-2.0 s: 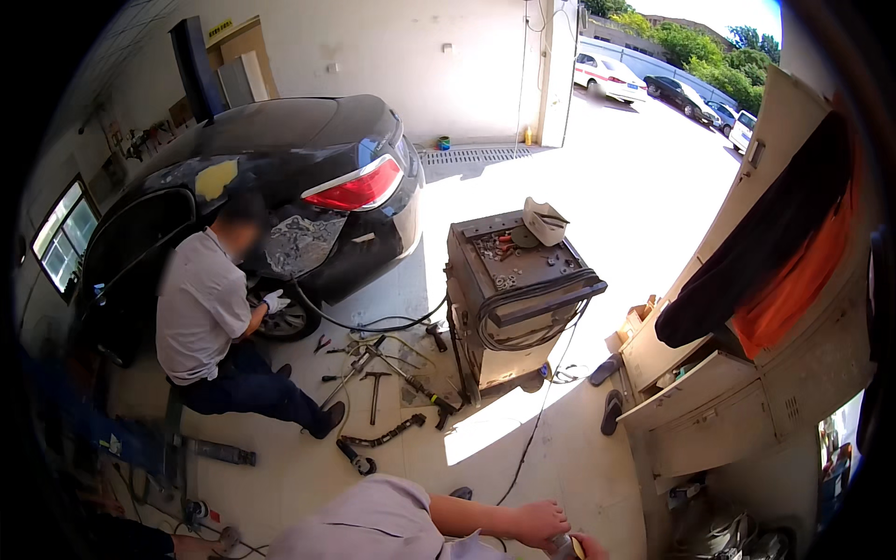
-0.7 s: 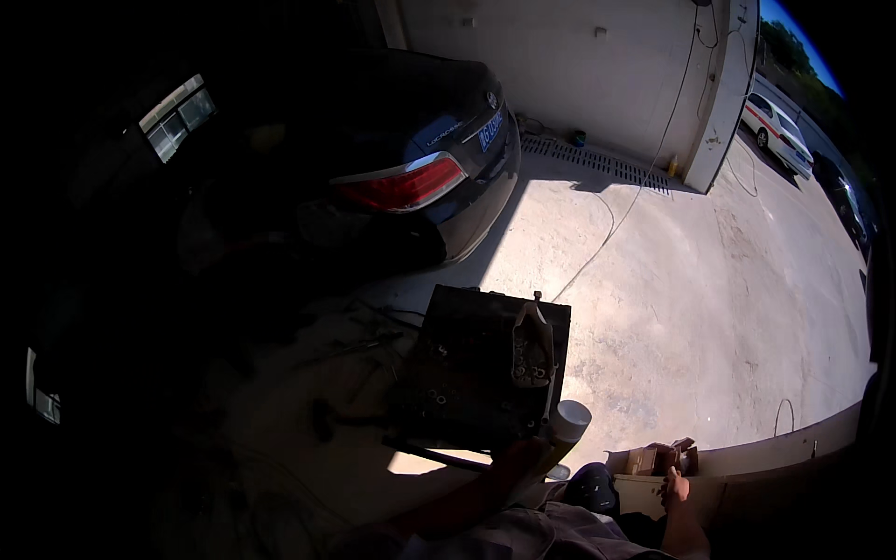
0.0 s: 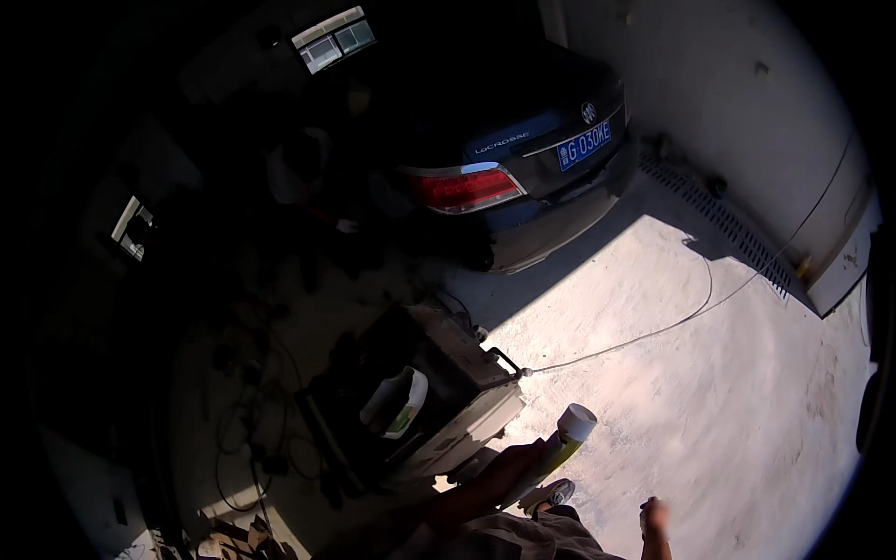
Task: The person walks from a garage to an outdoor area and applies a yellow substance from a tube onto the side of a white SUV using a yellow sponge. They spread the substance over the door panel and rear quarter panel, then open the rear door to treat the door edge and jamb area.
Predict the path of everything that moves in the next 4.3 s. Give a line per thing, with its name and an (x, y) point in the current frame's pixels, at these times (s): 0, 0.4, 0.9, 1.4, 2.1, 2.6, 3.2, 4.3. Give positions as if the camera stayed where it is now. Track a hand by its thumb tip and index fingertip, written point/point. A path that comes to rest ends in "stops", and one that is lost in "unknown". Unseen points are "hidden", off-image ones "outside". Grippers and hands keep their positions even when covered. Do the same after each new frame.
white and yellow putty tube: (550, 459) (680, 445) (808, 422) hidden hidden hidden hidden hidden
white tube cap: (577, 421) (709, 414) (823, 423) hidden hidden hidden hidden hidden
left hand: (542, 444)/(556, 455) (683, 432)/(682, 444) (815, 409)/(805, 426) unknown
right hand: (646, 504)/(644, 507) (675, 537)/(678, 533) outside outside outside unknown

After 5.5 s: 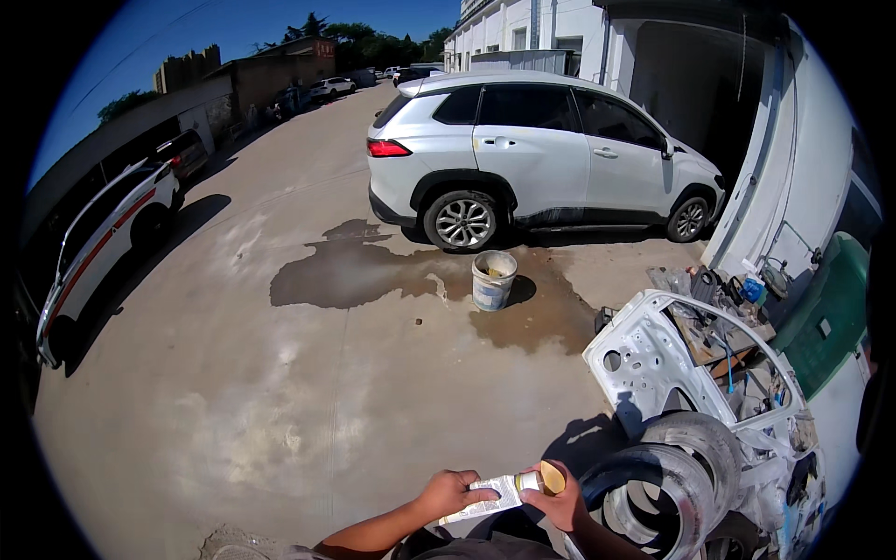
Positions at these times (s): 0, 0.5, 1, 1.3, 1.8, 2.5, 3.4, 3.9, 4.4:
white and yellow putty tube: (493, 494) (495, 304) (488, 240) (499, 210) (495, 191) (489, 167) (477, 152) (494, 145) (518, 141)
white tube cap: (531, 482) (511, 302) (499, 239) (509, 210) (502, 191) (496, 166) (484, 149) (509, 139) hidden
yellow spreader pad: (552, 477) (519, 298) (504, 231) (518, 208) (508, 185) (500, 160) (490, 148) (516, 139) (527, 150)
left hand: (496, 497)/(479, 494) (500, 315)/(494, 304) (491, 249)/(482, 248) (505, 211)/(500, 215) (501, 196)/(495, 200) (491, 169)/(491, 174) (479, 153)/(478, 156) (494, 143)/(496, 148) (519, 140)/(518, 142)
right hand: (523, 495)/(534, 471) (504, 308)/(510, 287) (493, 235)/(501, 229) (505, 208)/(513, 210) (501, 186)/(504, 184) (491, 161)/(496, 163) (485, 149)/(486, 149) (512, 141)/(509, 138) (522, 149)/(521, 149)

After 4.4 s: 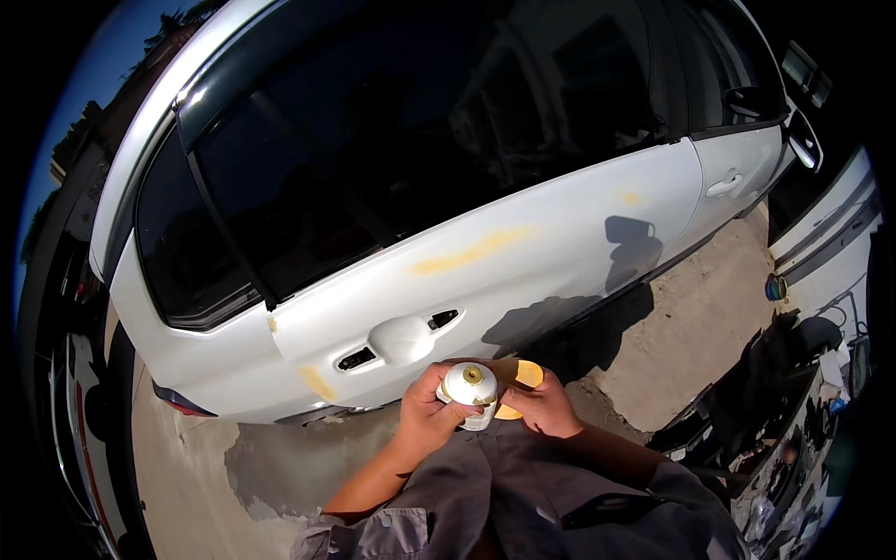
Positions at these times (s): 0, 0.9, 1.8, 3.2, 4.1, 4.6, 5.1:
white and yellow putty tube: (470, 392) (473, 401) (492, 399) (436, 398) (445, 402) stops
yellow spreader pad: (519, 386) (550, 372) (557, 379) (645, 189) (648, 191) (615, 194) (650, 208)
left hand: (480, 409)/(470, 375) (492, 421)/(484, 396) (503, 411)/(489, 389) (463, 409)/(443, 398) (469, 414)/(454, 402) (470, 416)/(455, 402) (472, 421)/(457, 406)
right hand: (498, 389)/(490, 370) (546, 364)/(536, 354) (551, 392)/(548, 370) (643, 195)/(648, 185) (646, 194)/(649, 185) (612, 202)/(616, 190) (651, 204)/(653, 197)

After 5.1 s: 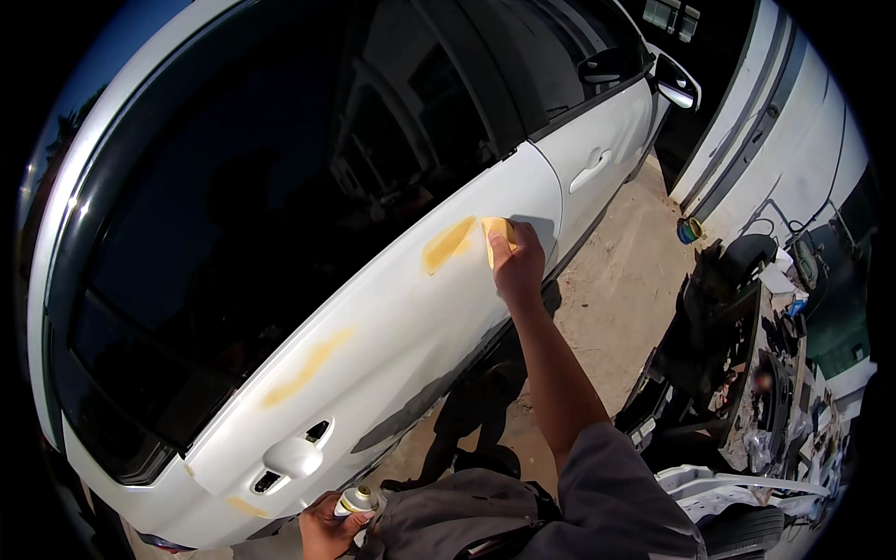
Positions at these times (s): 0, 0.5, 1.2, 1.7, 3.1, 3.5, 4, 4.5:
white and yellow putty tube: (351, 504) (359, 504) (357, 508) (343, 509) (334, 501) (297, 502) (263, 516) (256, 528)
yellow spreader pad: (497, 238) (462, 249) (501, 278) (497, 265) (411, 376) (359, 432) (289, 508) (268, 532)
left hand: (381, 511)/(363, 501) (386, 510)/(366, 499) (384, 512)/(365, 499) (367, 516)/(349, 504) (356, 516)/(333, 494) (315, 519)/(299, 492) (274, 532)/(261, 510) (265, 541)/(256, 522)
right hand: (496, 233)/(497, 224) (462, 257)/(462, 242) (507, 264)/(505, 256) (493, 263)/(496, 250) (413, 366)/(401, 353) (355, 427)/(348, 413) (290, 513)/(285, 498) (277, 539)/(262, 526)

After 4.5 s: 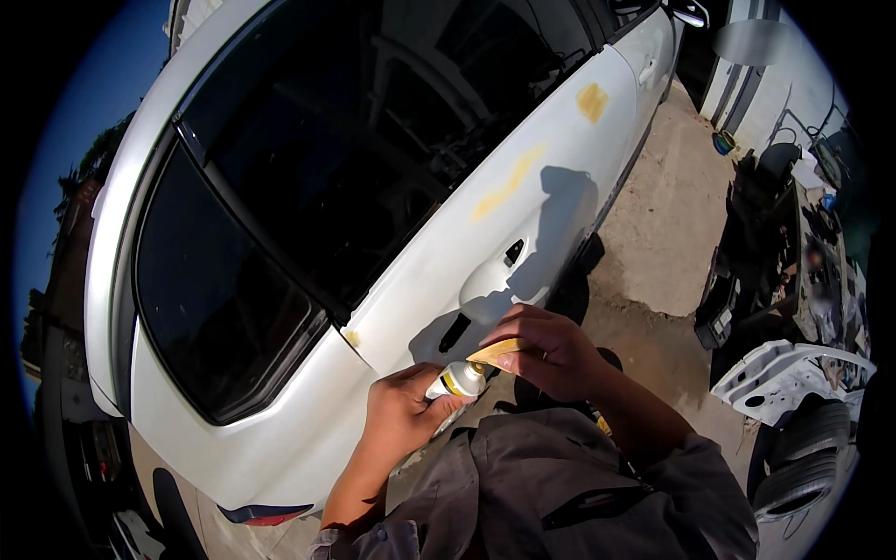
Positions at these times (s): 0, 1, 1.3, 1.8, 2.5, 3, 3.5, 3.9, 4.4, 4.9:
white and yellow putty tube: (454, 384) (403, 425) (416, 422) (428, 416) (428, 423) (435, 424) (440, 415) (436, 415) (444, 420) (447, 420)
yellow spreader pad: (497, 351) (559, 143) (552, 132) (541, 150) (473, 215) (560, 134) (541, 141) (493, 192) (541, 185) (554, 137)
left hand: (467, 398)/(452, 377) (422, 426)/(413, 415) (434, 426)/(424, 416) (443, 425)/(435, 414) (439, 437)/(438, 420) (447, 436)/(446, 417) (449, 426)/(448, 406) (444, 432)/(444, 406) (453, 438)/(454, 411) (460, 435)/(459, 407)
right hand: (508, 358)/(489, 344) (562, 150)/(564, 140) (556, 140)/(556, 131) (543, 159)/(539, 146) (477, 234)/(474, 215) (562, 136)/(562, 130) (544, 148)/(541, 137) (495, 211)/(490, 192) (540, 182)/(539, 176) (558, 141)/(558, 132)

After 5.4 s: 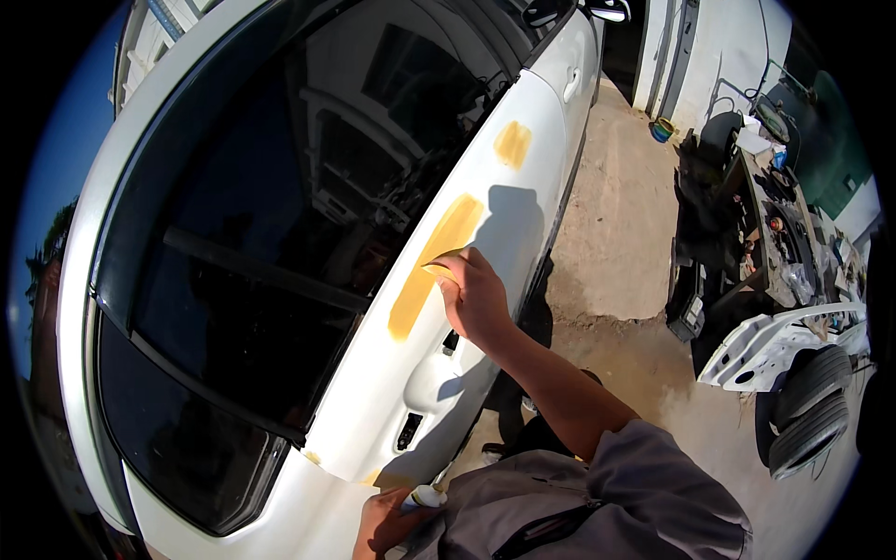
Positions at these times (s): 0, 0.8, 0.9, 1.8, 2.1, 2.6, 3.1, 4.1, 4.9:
white and yellow putty tube: (423, 498) (417, 513) (422, 514) (452, 490) (454, 483) (435, 497) (401, 524) (374, 531) (384, 554)
yellow spreader pad: (438, 266) (483, 335) (487, 333) (485, 202) (500, 211) (478, 221) (437, 296) (400, 500) (331, 454)
left hand: (433, 513)/(425, 494) (429, 527)/(423, 510) (432, 527)/(426, 510) (461, 505)/(453, 484) (461, 500)/(452, 476) (446, 509)/(436, 493) (413, 537)/(406, 520) (390, 544)/(375, 530) outside/(389, 551)
right hand: (444, 279)/(438, 263) (484, 322)/(474, 312) (488, 322)/(478, 310) (494, 218)/(487, 194) (506, 223)/(496, 205) (490, 231)/(479, 219) (449, 310)/(435, 294) (397, 502)/(388, 489) (349, 449)/(324, 452)

